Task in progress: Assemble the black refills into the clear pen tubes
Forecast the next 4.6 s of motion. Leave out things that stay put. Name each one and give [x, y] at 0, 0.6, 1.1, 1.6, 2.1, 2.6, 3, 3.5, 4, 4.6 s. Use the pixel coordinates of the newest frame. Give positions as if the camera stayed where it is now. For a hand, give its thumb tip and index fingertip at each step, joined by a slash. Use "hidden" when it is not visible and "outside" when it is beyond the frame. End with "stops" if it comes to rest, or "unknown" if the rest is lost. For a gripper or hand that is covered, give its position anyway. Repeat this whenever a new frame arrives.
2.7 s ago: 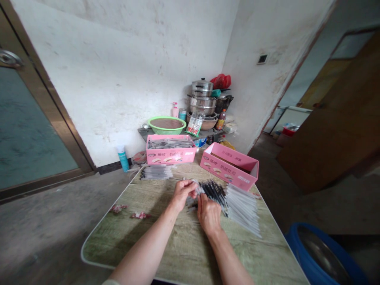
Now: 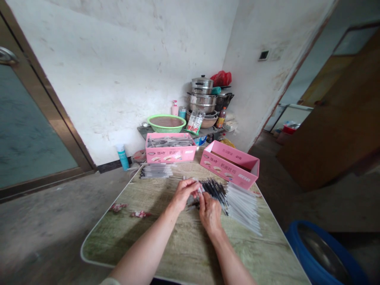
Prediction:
clear pen tube with black refill: [189, 180] [190, 181] [181, 180] [184, 181] [184, 180] [184, 181] [178, 176] hidden hidden hidden
left hand: [200, 184]/[201, 187] [199, 183]/[201, 188] [191, 175]/[191, 179] [195, 187]/[198, 184] [196, 189]/[199, 186] [195, 187]/[197, 184] [189, 183]/[192, 178] [171, 176]/[167, 166] [164, 167]/[162, 162] [164, 173]/[162, 167]
right hand: [200, 194]/[198, 201] [199, 193]/[197, 203] [200, 196]/[199, 204] [230, 190]/[229, 187] [235, 196]/[233, 193] [234, 201]/[229, 199] [228, 194]/[225, 193] [218, 195]/[217, 194] stops

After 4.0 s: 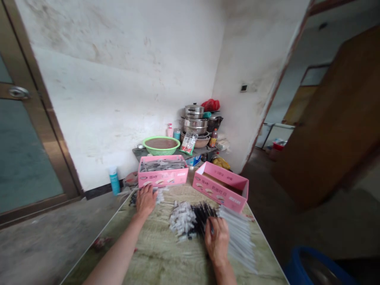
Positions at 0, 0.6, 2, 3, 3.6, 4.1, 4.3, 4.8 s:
left hand: [155, 192]/[155, 186] [156, 198]/[153, 191] [153, 220]/[154, 222] [177, 204]/[177, 201] [181, 207]/[182, 208] stops
right hand: [209, 222]/[207, 220] [209, 221]/[206, 221] [207, 223]/[203, 223] [191, 227]/[188, 231] [193, 224]/[190, 239] [192, 224]/[192, 237] [194, 223]/[189, 235] [193, 223]/[189, 234]

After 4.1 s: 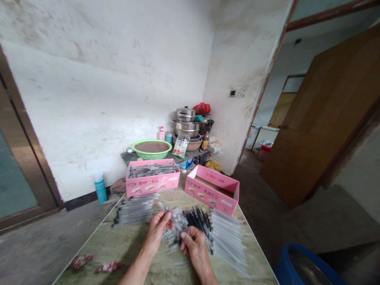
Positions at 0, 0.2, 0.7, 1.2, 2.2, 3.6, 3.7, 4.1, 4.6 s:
clear pen tube: [166, 212] [165, 212] [165, 213] [165, 213] [164, 211] [160, 212] [160, 211] [163, 211] [155, 211]
left hand: [171, 214]/[172, 216] [171, 214]/[172, 216] [171, 213]/[171, 216] [171, 214]/[171, 217] [171, 213]/[172, 216] [166, 211]/[166, 212] [166, 211]/[167, 213] [169, 212]/[170, 214] [158, 207]/[158, 208]
right hand: [183, 232]/[182, 246] [185, 231]/[180, 243] [184, 231]/[179, 243] [183, 230]/[179, 244] [183, 231]/[182, 247] [207, 223]/[207, 223] [211, 224]/[212, 226] [195, 228]/[193, 226] [194, 230]/[192, 231]

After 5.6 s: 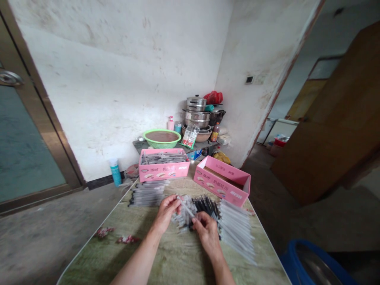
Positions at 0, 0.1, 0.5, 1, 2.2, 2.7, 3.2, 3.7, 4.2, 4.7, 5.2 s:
clear pen tube: [185, 207] [186, 207] [185, 209] [186, 210] [181, 206] [185, 212] [192, 227] [178, 201] [175, 201] stops
left hand: [181, 201]/[183, 201] [181, 201]/[183, 202] [187, 206]/[188, 207] [187, 207]/[188, 207] [185, 204]/[184, 207] [189, 207]/[188, 210] [189, 207]/[188, 211] [190, 207]/[187, 211] [185, 200]/[186, 202] [183, 204]/[184, 203] [185, 208]/[185, 205]
right hand: [194, 217]/[195, 226] [195, 216]/[193, 227] [193, 219]/[189, 229] [194, 217]/[187, 228] [188, 219]/[187, 232] [192, 218]/[187, 230] [191, 216]/[183, 228] [188, 219]/[188, 230] [202, 213]/[199, 215] [236, 217]/[236, 212] [225, 213]/[225, 211]

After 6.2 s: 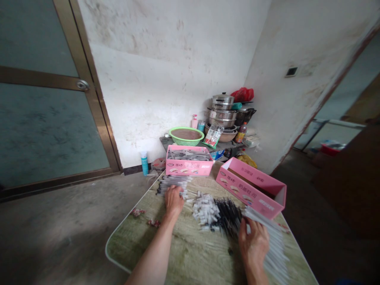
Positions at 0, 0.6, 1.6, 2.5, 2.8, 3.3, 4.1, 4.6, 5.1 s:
clear pen tube: hidden hidden [196, 193] [196, 192] [196, 192] [196, 191] [196, 191] [191, 191] [184, 187]
left hand: [179, 196]/[183, 192] [188, 189]/[189, 187] [200, 193]/[201, 193] [202, 195]/[201, 198] [203, 195]/[201, 199] [202, 195]/[201, 198] [202, 194]/[201, 198] [197, 191]/[196, 194] [190, 188]/[189, 190]
right hand: [244, 220]/[244, 217] [242, 220]/[241, 216] [215, 217]/[211, 227] [212, 220]/[213, 227] [212, 218]/[212, 229] [212, 220]/[213, 226] [214, 218]/[210, 226] [214, 219]/[215, 226] [230, 216]/[228, 219]

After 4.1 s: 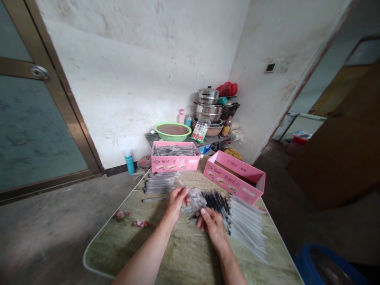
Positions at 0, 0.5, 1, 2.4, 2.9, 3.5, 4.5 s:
clear pen tube: [183, 186] [179, 186] [172, 183] [179, 186] [181, 187] [200, 208] [189, 195]
left hand: [189, 189]/[189, 192] [184, 186]/[184, 189] [177, 184]/[177, 186] [184, 187]/[184, 189] [187, 190]/[188, 190] [194, 194]/[197, 193] [193, 192]/[192, 197]
right hand: [202, 210]/[198, 218] [201, 212]/[203, 218] [217, 207]/[215, 210] [203, 212]/[200, 214] [220, 208]/[217, 204] [206, 209]/[200, 217] [199, 212]/[199, 223]

